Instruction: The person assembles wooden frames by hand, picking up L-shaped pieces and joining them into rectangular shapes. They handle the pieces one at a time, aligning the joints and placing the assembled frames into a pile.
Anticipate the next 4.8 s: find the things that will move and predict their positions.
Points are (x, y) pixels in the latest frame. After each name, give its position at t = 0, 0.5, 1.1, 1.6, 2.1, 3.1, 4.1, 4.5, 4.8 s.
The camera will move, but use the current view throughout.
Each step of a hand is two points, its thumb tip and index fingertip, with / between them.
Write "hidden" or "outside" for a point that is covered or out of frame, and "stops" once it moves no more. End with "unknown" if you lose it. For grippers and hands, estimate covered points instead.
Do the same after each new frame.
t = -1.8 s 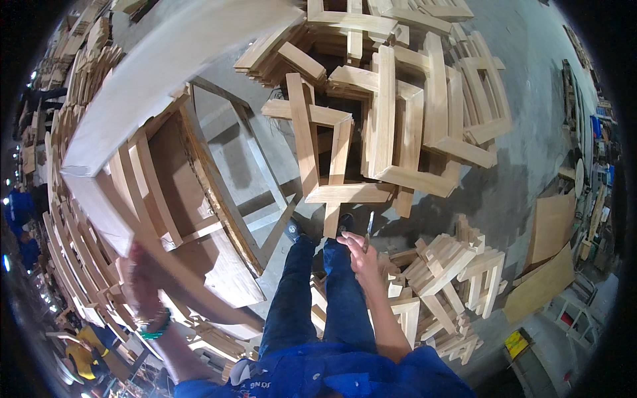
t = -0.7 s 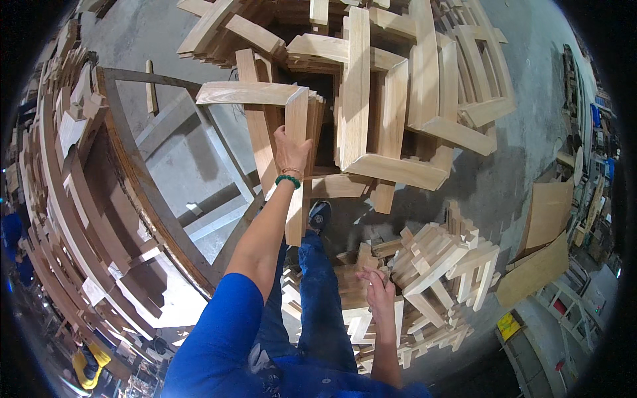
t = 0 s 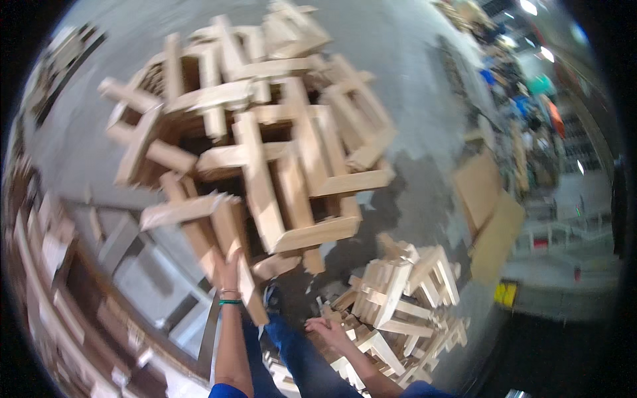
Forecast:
L-shaped wooden piece: hidden (59, 318) (58, 287) (90, 345) (202, 286) (212, 255) (216, 249) (205, 239) (205, 239)
slim metal knife: (321, 308) (291, 312) (287, 328) (331, 313) (318, 301) (300, 283) (304, 320) hidden hidden
left hand: (242, 253)/(219, 245) (81, 365)/(65, 354) (86, 333)/(61, 310) outside/(70, 255) (213, 290)/(215, 260) (219, 242)/(207, 233) (235, 244)/(205, 230) (253, 245)/(235, 242) (256, 241)/(228, 234)
right hand: (314, 324)/(308, 322) (282, 328)/(281, 325) (280, 340)/(275, 335) (316, 324)/(307, 319) (318, 304)/(317, 305) (280, 280)/(283, 275) (286, 319)/(286, 316) (269, 310)/(254, 316) (268, 308)/(254, 315)

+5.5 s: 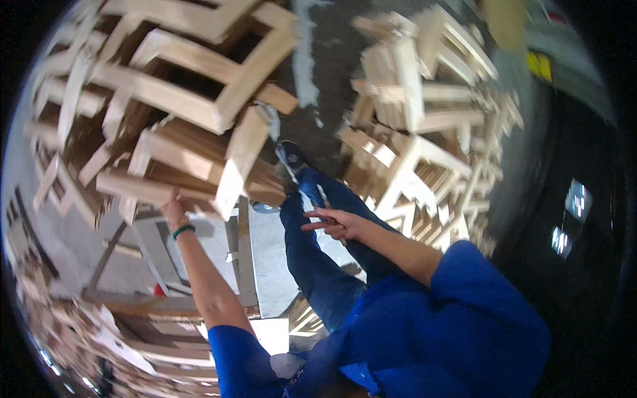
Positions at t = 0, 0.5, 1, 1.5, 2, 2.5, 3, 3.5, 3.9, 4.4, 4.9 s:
L-shaped wooden piece: hidden hidden hidden hidden outside outside outside (348, 316) (352, 296) (349, 290) (385, 255)
slim metal knife: hidden (308, 220) (342, 239) hidden hidden hidden (381, 308) (396, 298) (404, 288) (388, 283) hidden
left hand: (176, 184)/(176, 185) (153, 188)/(153, 186) unknown
right hand: (318, 209)/(305, 216) (298, 229)/(288, 231) (365, 255)/(349, 243) (402, 233)/(393, 227) (298, 234)/(285, 224) (338, 322)/(335, 314) (376, 317)/(371, 313) (389, 305)/(382, 301) (400, 294)/(390, 288) (381, 284)/(378, 288) (370, 301)/(362, 299)

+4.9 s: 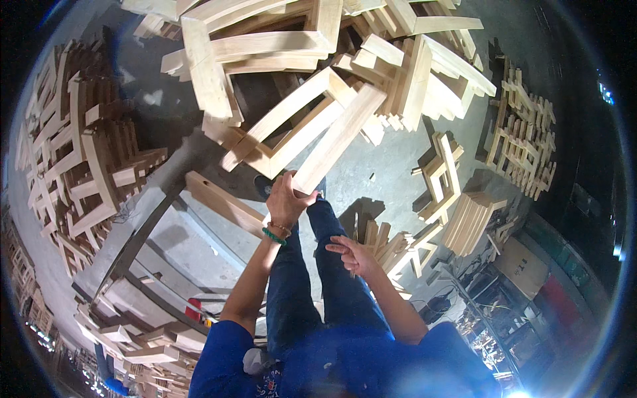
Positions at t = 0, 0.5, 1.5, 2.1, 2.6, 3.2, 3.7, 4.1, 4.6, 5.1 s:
L-shaped wooden piece: (323, 154) (319, 130) (302, 140) stops
L-shaped wooden piece: hidden hidden hidden outside (225, 253) (293, 197) (291, 106) stops
slim metal knife: hidden hidden (345, 228) hidden hidden hidden hidden hidden hidden (317, 223)
left hand: (316, 192)/(296, 172) (314, 149)/(303, 131) (192, 390)/outside outside/(198, 394) (222, 337)/(193, 328) (263, 276)/(285, 261) (267, 139)/(258, 121) (275, 135)/(254, 108) (212, 292)/(186, 285) outside
right hand: (343, 238)/(332, 240) (359, 243)/(349, 243) (336, 230)/(327, 239) (330, 250)/(324, 247) (339, 252)/(331, 252) (367, 185)/(380, 147) (352, 123)/(368, 106) (355, 114)/(366, 100) (337, 223)/(337, 219) (322, 233)/(325, 229)

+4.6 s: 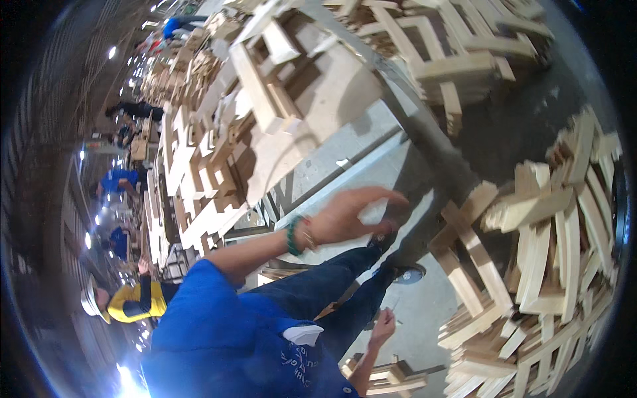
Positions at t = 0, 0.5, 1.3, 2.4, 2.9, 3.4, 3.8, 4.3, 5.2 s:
L-shaped wooden piece: hidden (169, 143) (169, 102) (437, 249) (459, 306) (469, 295) (470, 295) (465, 289) (465, 289)
slim metal knife: hidden (388, 291) hidden (398, 361) (396, 356) (386, 360) (393, 359) (388, 325) (372, 297)
left hand: (388, 228)/(402, 201) (176, 154)/(166, 163) (168, 100)/(172, 102) (440, 247)/(450, 238) (434, 292)/(458, 286) (448, 282)/(470, 279) (451, 283)/(472, 278) (366, 206)/(374, 174) (200, 94)/(201, 88)
right hand: (386, 310)/(388, 307) (379, 295)/(379, 297) (372, 289)/(374, 295) (398, 353)/(399, 342) (392, 347)/(391, 339) (386, 352)/(385, 345) (391, 351)/(389, 343) (383, 318)/(380, 310) (361, 293)/(357, 291)

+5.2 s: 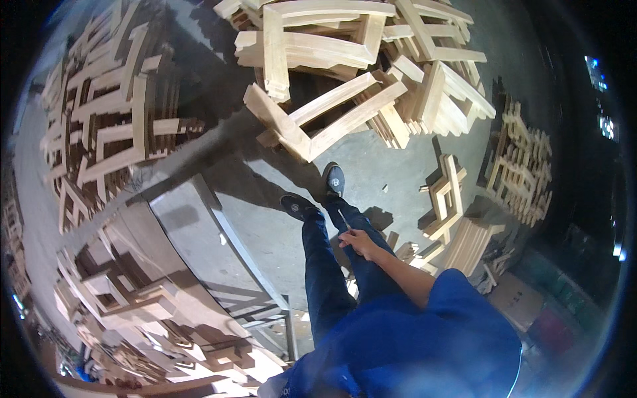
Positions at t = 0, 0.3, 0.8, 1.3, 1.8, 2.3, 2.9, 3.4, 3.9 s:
L-shaped wooden piece: (129, 389) (58, 201) (335, 89) (327, 94) (337, 91) (310, 114) stops
slim metal knife: (345, 223) (343, 228) (347, 241) (350, 243) (357, 238) hidden hidden hidden hidden
left hand: (144, 368)/(141, 366) (122, 309)/(117, 284) (321, 107)/(329, 116) (319, 104)/(317, 101) (337, 104)/(325, 78) (305, 228)/(295, 221) (318, 267)/(314, 265) (323, 302)/(316, 296) (210, 390)/(206, 382)
right hand: (340, 234)/(340, 238) (338, 237)/(336, 242) (341, 246)/(335, 249) (343, 248)/(336, 252) (351, 246)/(344, 248) (356, 229)/(353, 234) (352, 193)/(351, 196) (358, 183)/(360, 184) (345, 219)/(348, 217)

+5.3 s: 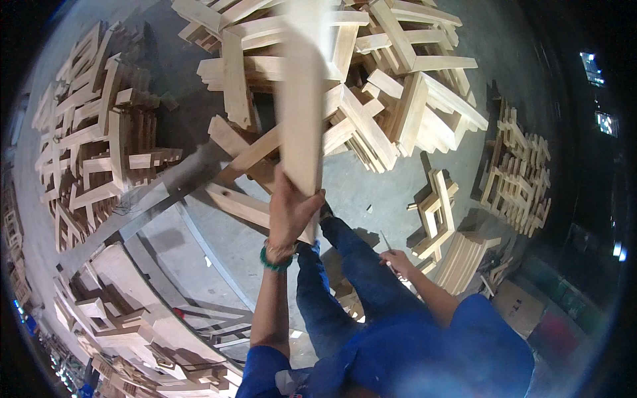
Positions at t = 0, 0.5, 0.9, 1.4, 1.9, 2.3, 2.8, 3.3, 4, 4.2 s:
L-shaped wooden piece: (301, 149) (340, 131) (335, 135) (313, 152) (313, 152) (313, 152) (313, 152) hidden hidden hidden
slim metal knife: (387, 246) (398, 244) (396, 242) (394, 232) (384, 235) (377, 235) (276, 215) (218, 289) (168, 361) (160, 374)
left hand: (322, 194)/(296, 160) (320, 165)/(315, 137) (319, 162)/(315, 138) (336, 183)/(317, 160) (287, 299)/(276, 295) (314, 345)/(309, 343) (288, 361)/(287, 355) (308, 373)/(315, 365) outside outside
right hand: (381, 253)/(380, 257) (391, 248)/(388, 253) (388, 248)/(386, 251) (389, 244)/(388, 245) (380, 246)/(382, 244) (377, 245)/(382, 243) (279, 230)/(286, 223) (165, 184)/(174, 186) (157, 372)/(153, 365) (168, 378)/(164, 370)

